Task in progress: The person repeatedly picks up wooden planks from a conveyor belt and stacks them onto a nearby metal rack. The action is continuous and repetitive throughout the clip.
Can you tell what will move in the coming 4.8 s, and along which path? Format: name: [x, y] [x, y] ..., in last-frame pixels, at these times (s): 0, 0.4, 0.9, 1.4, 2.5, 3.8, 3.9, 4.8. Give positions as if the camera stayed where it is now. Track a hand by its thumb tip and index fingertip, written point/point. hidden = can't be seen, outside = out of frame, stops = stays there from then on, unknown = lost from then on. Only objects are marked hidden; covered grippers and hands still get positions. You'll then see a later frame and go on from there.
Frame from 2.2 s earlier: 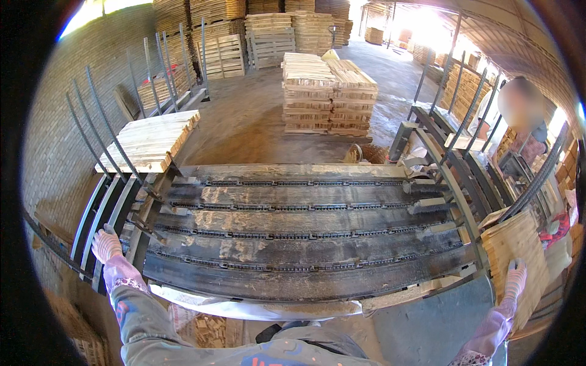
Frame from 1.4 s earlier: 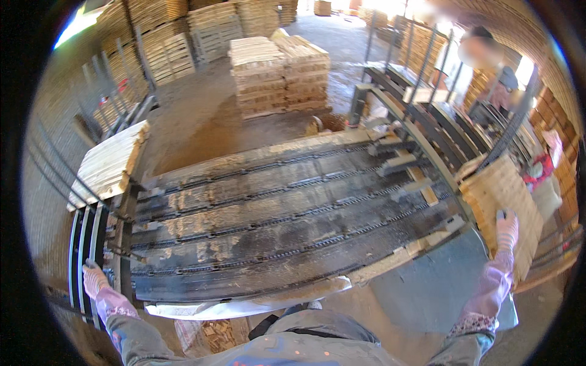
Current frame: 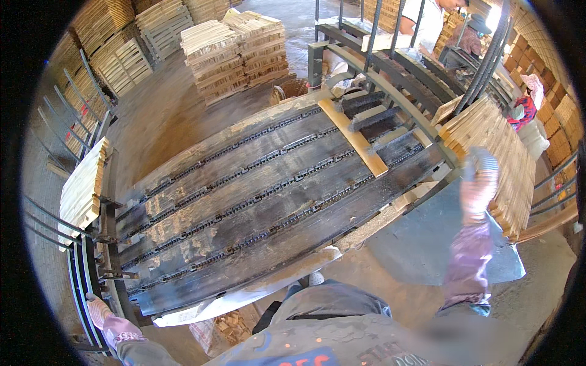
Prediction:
bundle of wooden planks: [353, 137] [345, 135] [338, 144] [333, 163] [334, 152] [357, 131] [362, 127] [371, 125]
wooden plank: hidden [410, 119] [410, 119] [410, 119] [387, 111] [415, 102] [416, 101] hidden
wooden plank: hidden hidden hidden [410, 116] [410, 116] [381, 108] [387, 109] [414, 104]
wooden plank: hidden hidden hidden hidden [436, 98] [436, 98] [436, 98] [407, 103]
left hand: [86, 290]/[92, 302] [89, 292]/[90, 303] [286, 252]/[284, 251] [301, 239]/[303, 237] [347, 184]/[343, 183] [378, 152]/[358, 148] [381, 149]/[361, 145] [391, 148]/[369, 141]
right hand: [466, 159]/[472, 151] [360, 177]/[367, 158] [345, 172]/[340, 167] [341, 199]/[335, 191] [377, 155]/[379, 143] [381, 144]/[382, 132] [383, 133]/[376, 132] [397, 138]/[386, 142]

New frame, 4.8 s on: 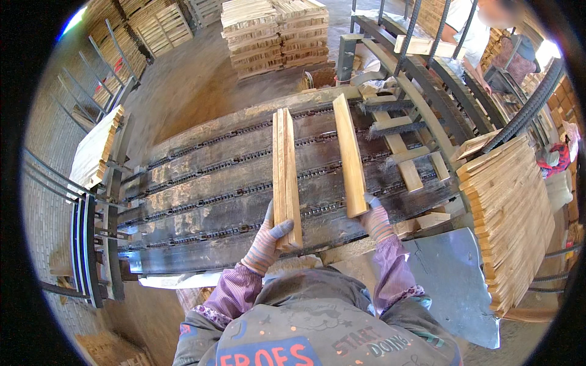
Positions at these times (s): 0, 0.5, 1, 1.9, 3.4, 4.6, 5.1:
bundle of wooden planks: [286, 178] [295, 174] [281, 174] [284, 182] [89, 194] [85, 208] [85, 208]
wooden plank: [350, 156] [304, 173] [289, 181] hidden hidden hidden hidden
wooden plank: [399, 150] [399, 150] [353, 148] [288, 191] hidden hidden hidden
bundle of wooden planks: hidden hidden hidden [359, 136] [359, 136] [267, 152] [252, 170]
left hand: [291, 223]/[285, 198] [304, 233]/[295, 203] [287, 230]/[285, 201] [289, 245]/[284, 220] [83, 240]/[78, 238] [106, 219]/[101, 210] [243, 205]/[260, 207]
right hand: [366, 194]/[356, 192] [306, 236]/[304, 219] [364, 187]/[356, 185] [298, 214]/[290, 204] [75, 214]/[70, 197] [269, 197]/[283, 175] [255, 193]/[272, 172]

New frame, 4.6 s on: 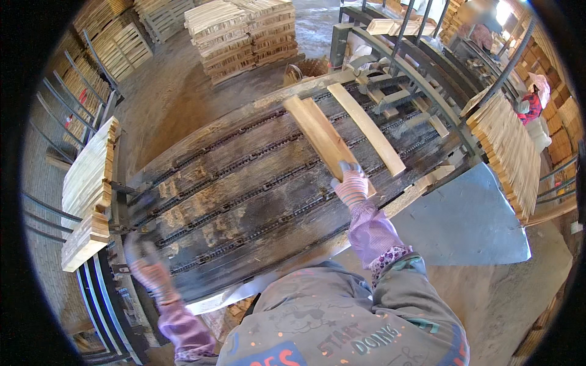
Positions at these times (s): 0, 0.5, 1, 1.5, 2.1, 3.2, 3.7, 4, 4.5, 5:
bundle of wooden planks: [325, 142] [327, 156] [331, 145] [344, 139] [356, 125] [362, 128] [354, 128] [363, 125] [352, 138] [343, 137]
wooden plank: [368, 128] [368, 128] [357, 127] [346, 80] [377, 89] [369, 124] hidden hidden hidden hidden
short wooden plank: hidden [378, 94] [378, 94] [378, 94] [386, 103] hidden hidden hidden hidden hidden
pinkish wooden plank pair: hidden hidden hidden [408, 106] [408, 106] [408, 106] [383, 101] [373, 125] [370, 130] [366, 122]
left hand: [145, 242]/[134, 232] [333, 187]/[339, 188] [348, 176]/[341, 171] [365, 173]/[345, 162] [373, 161]/[353, 151] [394, 161]/[365, 144] [372, 162]/[358, 156] [386, 159]/[359, 146] [363, 158]/[367, 165] [368, 175]/[343, 173]
right hand: [333, 182]/[342, 161] [337, 175]/[337, 158] [369, 161]/[371, 138] [362, 115]/[363, 98] [394, 130]/[397, 110] [375, 166]/[373, 149] [399, 140]/[403, 118] [378, 155]/[376, 145] [371, 167]/[367, 150] [372, 170]/[371, 145]

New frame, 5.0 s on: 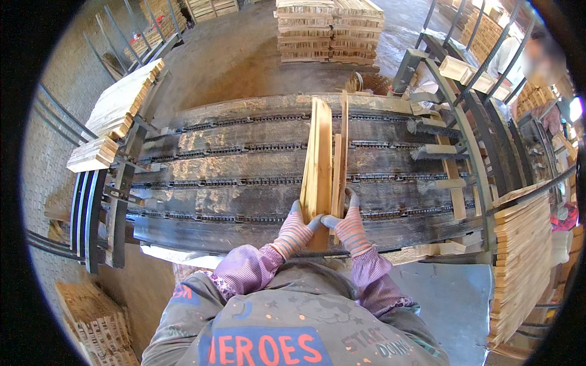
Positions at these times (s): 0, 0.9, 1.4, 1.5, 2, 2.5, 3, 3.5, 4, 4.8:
bundle of wooden planks: [318, 169] [298, 175] [230, 187] [183, 177] [62, 179] [84, 182] stops
pinkish wooden plank pair: [341, 165] [408, 128] [352, 121] [335, 121] [291, 129] [272, 132] [177, 88] [117, 69] [132, 73] [132, 73]
bundle of wooden planks: [451, 169] [451, 169] [451, 169] [451, 169] [451, 169] [451, 169] [451, 169] hidden hidden [268, 181]
left hand: [322, 220]/[302, 205] [313, 228]/[281, 198] [218, 222]/[229, 196] [179, 234]/[180, 196] [80, 168]/[70, 180] [97, 168]/[88, 162] [105, 157]/[109, 146] [128, 179]/[136, 164] [152, 192]/[158, 179] [234, 215]/[247, 218]
right hand: [322, 219]/[342, 192] [355, 197]/[366, 179] [346, 194]/[352, 182] [345, 192]/[353, 179] [317, 192]/[322, 179] [292, 196]/[298, 182] [207, 141]/[208, 120] [135, 68]/[131, 55] [161, 70]/[156, 51] [261, 208]/[285, 191]

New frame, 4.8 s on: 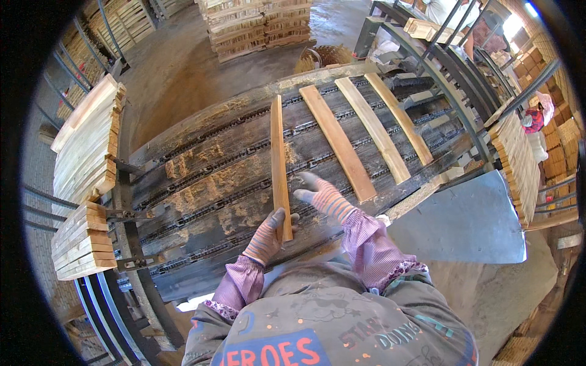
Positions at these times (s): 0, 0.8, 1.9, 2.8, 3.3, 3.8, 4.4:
bundle of wooden planks: [280, 169] [322, 159] [369, 142] [370, 158] [370, 155] [361, 160] [365, 166]
wooden plank: [338, 142] [319, 159] hidden hidden hidden hidden hidden
wooden plank: [374, 128] [374, 128] [372, 142] hidden hidden hidden hidden
wooden plank: [401, 117] [401, 117] [388, 130] [379, 154] [384, 152] [383, 156] [394, 154]
left hand: [282, 211]/[290, 209] [348, 205]/[329, 186] [392, 189]/[366, 168] [394, 199]/[365, 178] [398, 201]/[368, 180] [404, 205]/[372, 183] [385, 204]/[367, 196]
right hand: [299, 194]/[308, 171] [349, 179]/[352, 159] [396, 148]/[383, 147] [385, 179]/[374, 174] [387, 173]/[381, 174] [373, 184]/[364, 177] [383, 189]/[374, 170]

